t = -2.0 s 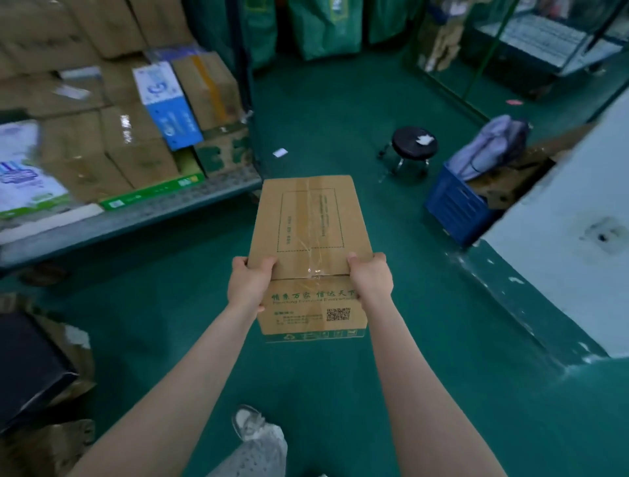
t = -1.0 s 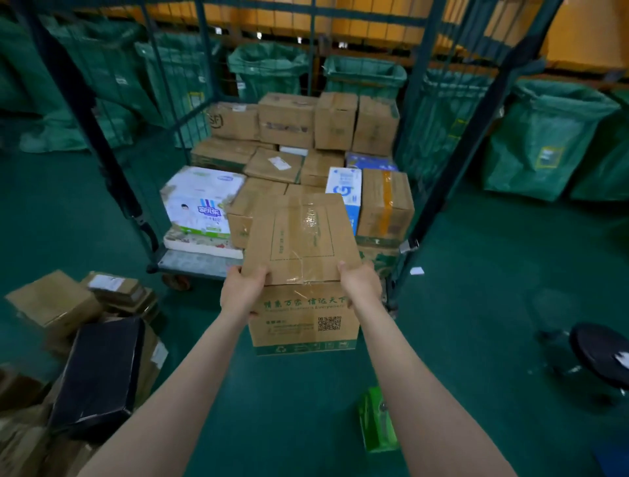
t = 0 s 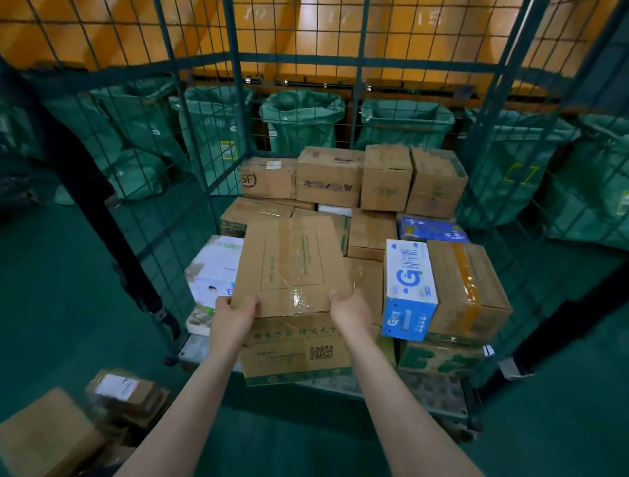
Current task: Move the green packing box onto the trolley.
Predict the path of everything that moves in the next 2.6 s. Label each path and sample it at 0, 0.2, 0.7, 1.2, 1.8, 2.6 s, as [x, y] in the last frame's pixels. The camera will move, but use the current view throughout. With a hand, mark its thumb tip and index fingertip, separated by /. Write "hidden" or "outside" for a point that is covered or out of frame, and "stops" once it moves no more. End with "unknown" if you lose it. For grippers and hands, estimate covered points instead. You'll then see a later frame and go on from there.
brown cardboard box with green print: [292, 293] [284, 264] [285, 206] [265, 182] [250, 170] [254, 165]
left hand: [254, 294]/[241, 297] [250, 267]/[238, 271] [258, 213]/[250, 218] [246, 191]/[238, 194] [245, 193]/[240, 197] [256, 190]/[260, 195]
right hand: [338, 289]/[358, 288] [324, 263]/[347, 263] [314, 208]/[325, 212] [291, 185]/[301, 190] [280, 182]/[295, 178] [267, 185]/[285, 187]

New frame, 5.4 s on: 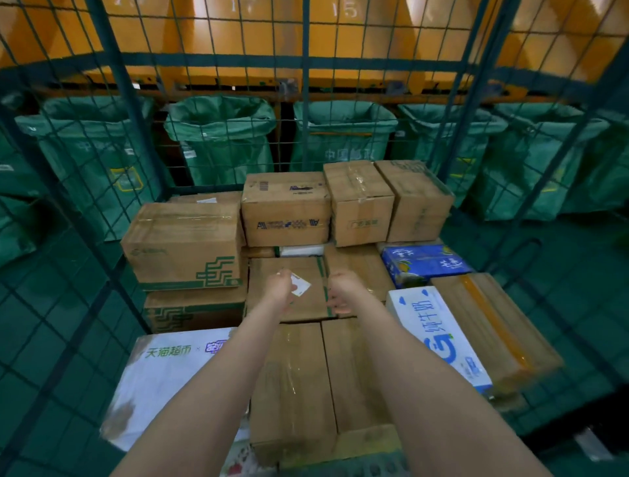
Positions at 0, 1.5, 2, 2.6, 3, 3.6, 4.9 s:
left hand: [288, 273]/[295, 277] outside outside outside outside outside outside
right hand: [331, 283]/[329, 281] outside outside outside outside outside outside

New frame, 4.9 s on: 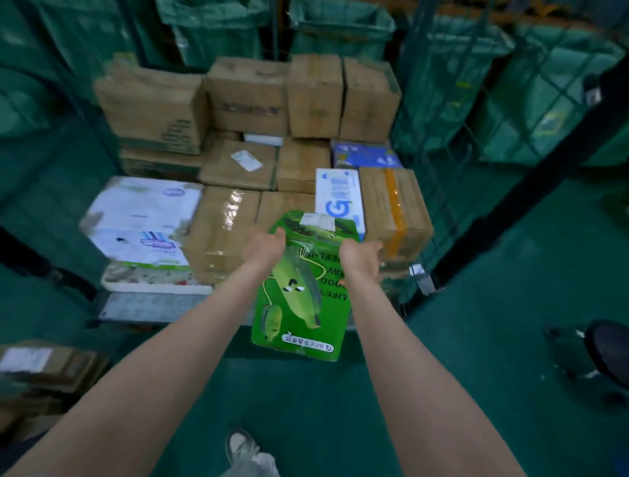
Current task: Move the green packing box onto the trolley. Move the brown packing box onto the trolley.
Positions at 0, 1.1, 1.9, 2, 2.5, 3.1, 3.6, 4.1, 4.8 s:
green box with cartoon fruit: [306, 285] [234, 150] [234, 145] [234, 148] [229, 143] [229, 134] [229, 134] [229, 134] hidden
left hand: [279, 228]/[267, 236] [193, 90]/[180, 92] [196, 110]/[187, 108] [196, 113]/[188, 111] [181, 113]/[176, 119] [119, 141]/[125, 142] [67, 229]/[73, 224] outside outside
right hand: [347, 246]/[376, 241] [251, 107]/[269, 109] [232, 124]/[237, 117] [232, 127]/[239, 124] [226, 117]/[236, 118] [186, 129]/[185, 134] [131, 206]/[129, 206] [47, 337]/[47, 343] outside

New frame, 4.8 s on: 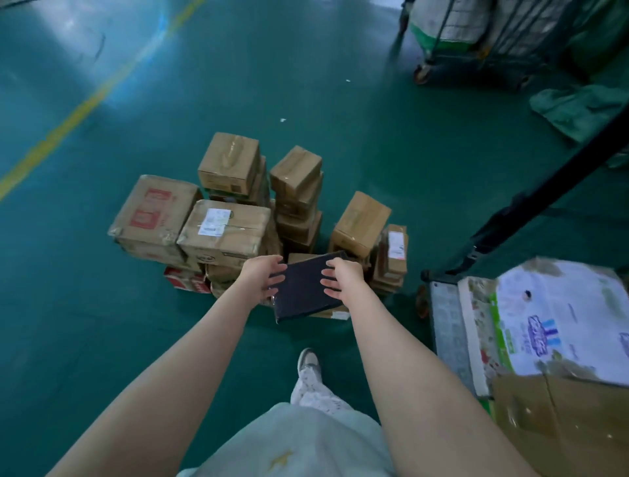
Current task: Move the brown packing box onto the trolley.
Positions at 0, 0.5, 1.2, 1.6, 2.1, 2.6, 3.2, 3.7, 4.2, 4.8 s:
brown cardboard box with red print: [155, 218] [155, 218] [155, 218] [155, 218] [163, 210] [170, 221] [143, 154] [161, 105] [221, 176] [338, 388]
left hand: [277, 262]/[284, 261] [216, 222]/[222, 224] [94, 229]/[105, 230] [97, 222]/[107, 226] [118, 205]/[121, 202] [134, 214]/[130, 214] [94, 142]/[91, 140] [99, 89]/[106, 86] [163, 148]/[180, 142] [277, 339]/[297, 310]
right hand: [328, 265]/[326, 267] [265, 212]/[262, 216] [157, 225]/[157, 226] [156, 221]/[158, 225] [165, 213]/[173, 222] [168, 218]/[183, 226] [124, 161]/[158, 165] [131, 119]/[172, 124] [173, 193]/[214, 211] [270, 458]/outside

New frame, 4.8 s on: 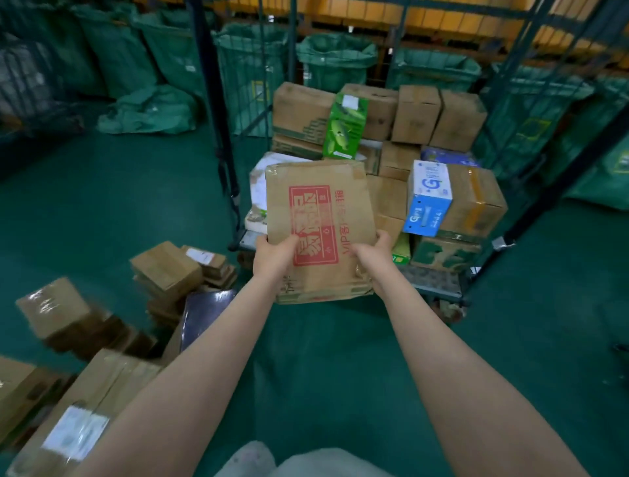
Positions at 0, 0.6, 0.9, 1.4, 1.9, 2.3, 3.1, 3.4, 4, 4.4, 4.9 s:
brown cardboard box with red print: [320, 229] [369, 184] [384, 181] [406, 157] [396, 141] [386, 142] [372, 155] [372, 160] [373, 154] stops
left hand: [294, 236]/[275, 236] [349, 163]/[334, 164] [373, 152]/[360, 158] [406, 126]/[391, 130] [397, 108]/[385, 111] [390, 102]/[378, 110] [384, 123]/[367, 116] [387, 127]/[369, 121] [384, 120]/[372, 116] [384, 116]/[369, 118] [361, 119]/[352, 121]
right hand: [349, 252]/[371, 230] [383, 191]/[407, 186] [399, 186]/[418, 180] [431, 151]/[439, 148] [416, 134]/[424, 133] [405, 126]/[412, 126] [397, 133]/[408, 130] [396, 137]/[407, 133] [399, 130]/[406, 130] [393, 126]/[397, 127] [373, 126]/[372, 127]

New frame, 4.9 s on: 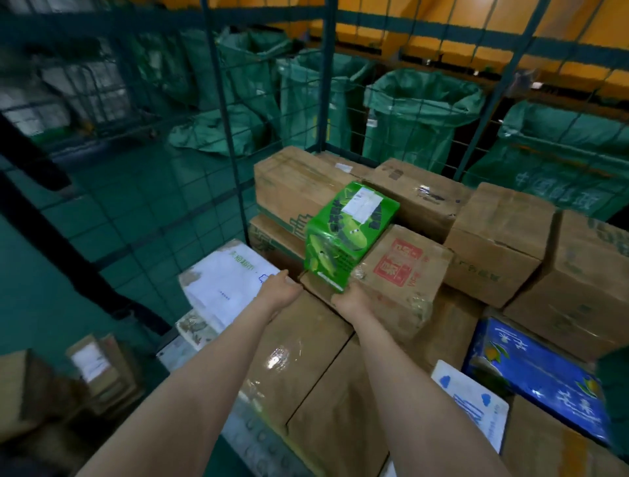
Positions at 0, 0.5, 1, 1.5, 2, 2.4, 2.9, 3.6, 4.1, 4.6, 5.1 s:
left hand: [297, 287]/[290, 277] [132, 383]/[121, 367] outside outside outside outside outside outside outside outside outside
right hand: [334, 296]/[344, 288] [184, 368]/[205, 349] outside outside outside outside outside outside outside outside outside

